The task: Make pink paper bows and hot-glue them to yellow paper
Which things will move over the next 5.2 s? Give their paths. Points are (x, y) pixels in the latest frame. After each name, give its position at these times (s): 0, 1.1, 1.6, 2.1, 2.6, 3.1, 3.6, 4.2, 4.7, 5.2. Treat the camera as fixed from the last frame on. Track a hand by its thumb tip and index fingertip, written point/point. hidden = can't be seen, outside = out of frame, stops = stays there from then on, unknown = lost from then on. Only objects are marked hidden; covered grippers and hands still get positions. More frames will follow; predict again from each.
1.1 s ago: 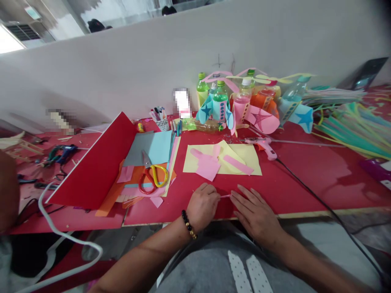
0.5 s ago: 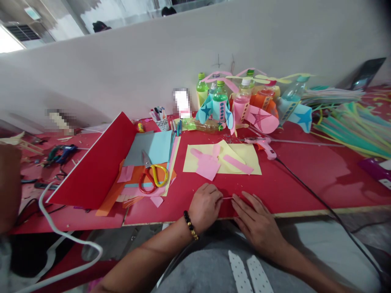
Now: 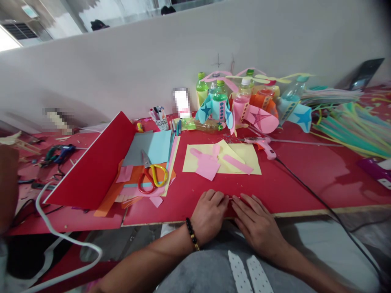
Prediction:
thin rolled pink paper stick: (230, 199) (231, 200) (229, 194) (222, 155) (219, 156) (220, 157) (220, 155) (223, 154) (219, 153) (214, 150)
left hand: (227, 208)/(230, 199) (225, 200)/(224, 203) (222, 198)/(225, 194) (222, 156)/(221, 158) (218, 158)/(220, 158) (214, 158)/(220, 157) (216, 156)/(218, 156) (221, 158)/(219, 163) (220, 157)/(219, 162) (216, 154)/(214, 157)
right hand: (237, 217)/(231, 203) (242, 209)/(233, 196) (235, 193)/(236, 198) (224, 153)/(225, 157) (223, 155)/(223, 159) (222, 156)/(223, 159) (225, 152)/(225, 152) (224, 153)/(223, 148) (232, 144)/(231, 138) (259, 147)/(268, 147)

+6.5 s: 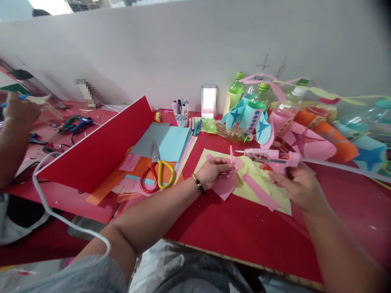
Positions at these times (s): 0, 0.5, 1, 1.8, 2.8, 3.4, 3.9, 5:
pink hot glue gun: (276, 158) (271, 162) (270, 161) (267, 162) (268, 162) (264, 164) (262, 166) (292, 155)
right hand: (270, 171)/(271, 168) (265, 173)/(264, 165) (264, 173)/(264, 167) (263, 174)/(264, 168) (265, 173)/(264, 165) (264, 175)/(262, 167) (263, 176)/(259, 167) (289, 165)/(291, 169)

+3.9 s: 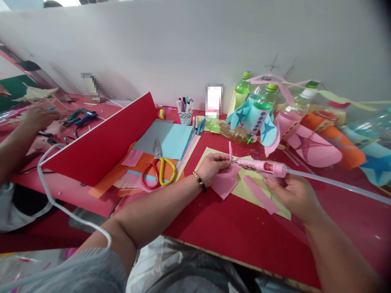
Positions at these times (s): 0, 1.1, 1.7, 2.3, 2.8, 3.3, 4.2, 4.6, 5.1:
thin rolled pink paper stick: (231, 153) (231, 153) (243, 167) (253, 196) (246, 219) (251, 222) stops
pink hot glue gun: (265, 168) (297, 158) (309, 184) (311, 188) stops
left hand: (233, 163)/(232, 161) (235, 163)/(231, 160) (242, 179)/(239, 174) (243, 206)/(248, 201) (237, 212)/(240, 214) (241, 216)/(241, 217) stops
right hand: (266, 178)/(262, 169) (293, 168)/(295, 172) (306, 185)/(315, 189) (261, 191)/(259, 193) (263, 224)/(261, 228) (264, 224)/(261, 227) (262, 226)/(262, 230) (262, 225)/(260, 228) (262, 225)/(260, 227)

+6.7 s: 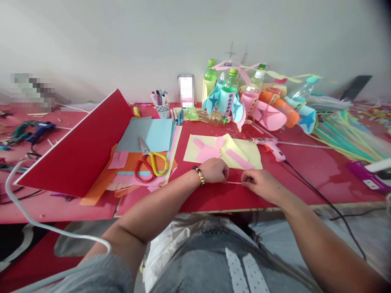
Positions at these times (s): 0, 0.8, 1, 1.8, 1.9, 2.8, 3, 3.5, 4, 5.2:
thin rolled pink paper stick: (235, 182) (236, 175) (238, 172) (239, 167) (239, 166) (229, 152) (228, 152) (228, 151) (227, 150) (225, 148)
left hand: (224, 181)/(225, 180) (230, 170)/(229, 169) (236, 163)/(227, 170) (236, 165)/(236, 168) (240, 168)/(239, 167) (228, 152)/(229, 155) (227, 151)/(229, 154) (226, 150)/(229, 153) (226, 150)/(227, 153) (221, 146)/(221, 151)
right hand: (245, 183)/(244, 185) (247, 177)/(247, 180) (250, 175)/(248, 177) (248, 168)/(246, 169) (245, 168)/(244, 170) (242, 200)/(237, 184) (246, 200)/(242, 184) (237, 205)/(234, 182) (204, 236)/(197, 198) (230, 144)/(232, 148)

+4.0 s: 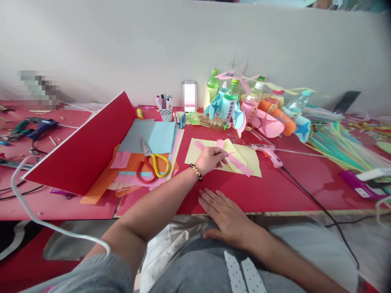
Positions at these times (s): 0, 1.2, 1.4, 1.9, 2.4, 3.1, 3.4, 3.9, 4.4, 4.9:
thin rolled pink paper stick: (227, 155) (225, 152) (227, 152) (226, 151) (199, 132) (196, 136) stops
pink paper square: (211, 155) (211, 155) (211, 155) (211, 155) (211, 155) (211, 155) (219, 154) (215, 154) (218, 149) (216, 151)
left hand: (227, 154)/(227, 158) (222, 150)/(222, 155) (222, 150)/(220, 155) (225, 150)/(223, 152) (196, 132)/(196, 133) (193, 133)/(193, 133) (209, 153)/(204, 148) (209, 156)/(206, 150) (215, 144)/(212, 152) (217, 142)/(217, 151)
right hand: (204, 238)/(197, 200) (231, 148)/(232, 152) (236, 146)/(237, 150) (231, 147)/(232, 151) (232, 145)/(234, 152) (230, 149)/(234, 155) (230, 149)/(232, 154) (226, 152)/(225, 153) (226, 149)/(224, 150) (226, 151)/(223, 149)

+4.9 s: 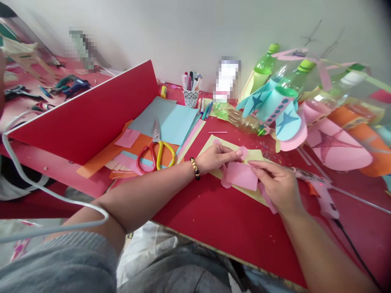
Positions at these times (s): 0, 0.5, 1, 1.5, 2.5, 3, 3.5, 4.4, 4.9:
pink paper square: (242, 175) (246, 167) (268, 163) (260, 162) (257, 165) (258, 165) (255, 166) (254, 168) (259, 168)
left hand: (244, 152)/(240, 162) (241, 150)/(238, 157) (254, 138)/(252, 150) (256, 149)/(255, 153) (256, 151)/(251, 160) (257, 156)/(255, 159) stops
right hand: (253, 168)/(249, 163) (254, 157)/(251, 152) (264, 155)/(262, 149) (261, 157)/(259, 151) (261, 159)/(260, 156) (263, 158)/(261, 156) (258, 159)/(257, 157) (258, 160)/(255, 158) (256, 159)/(253, 157)

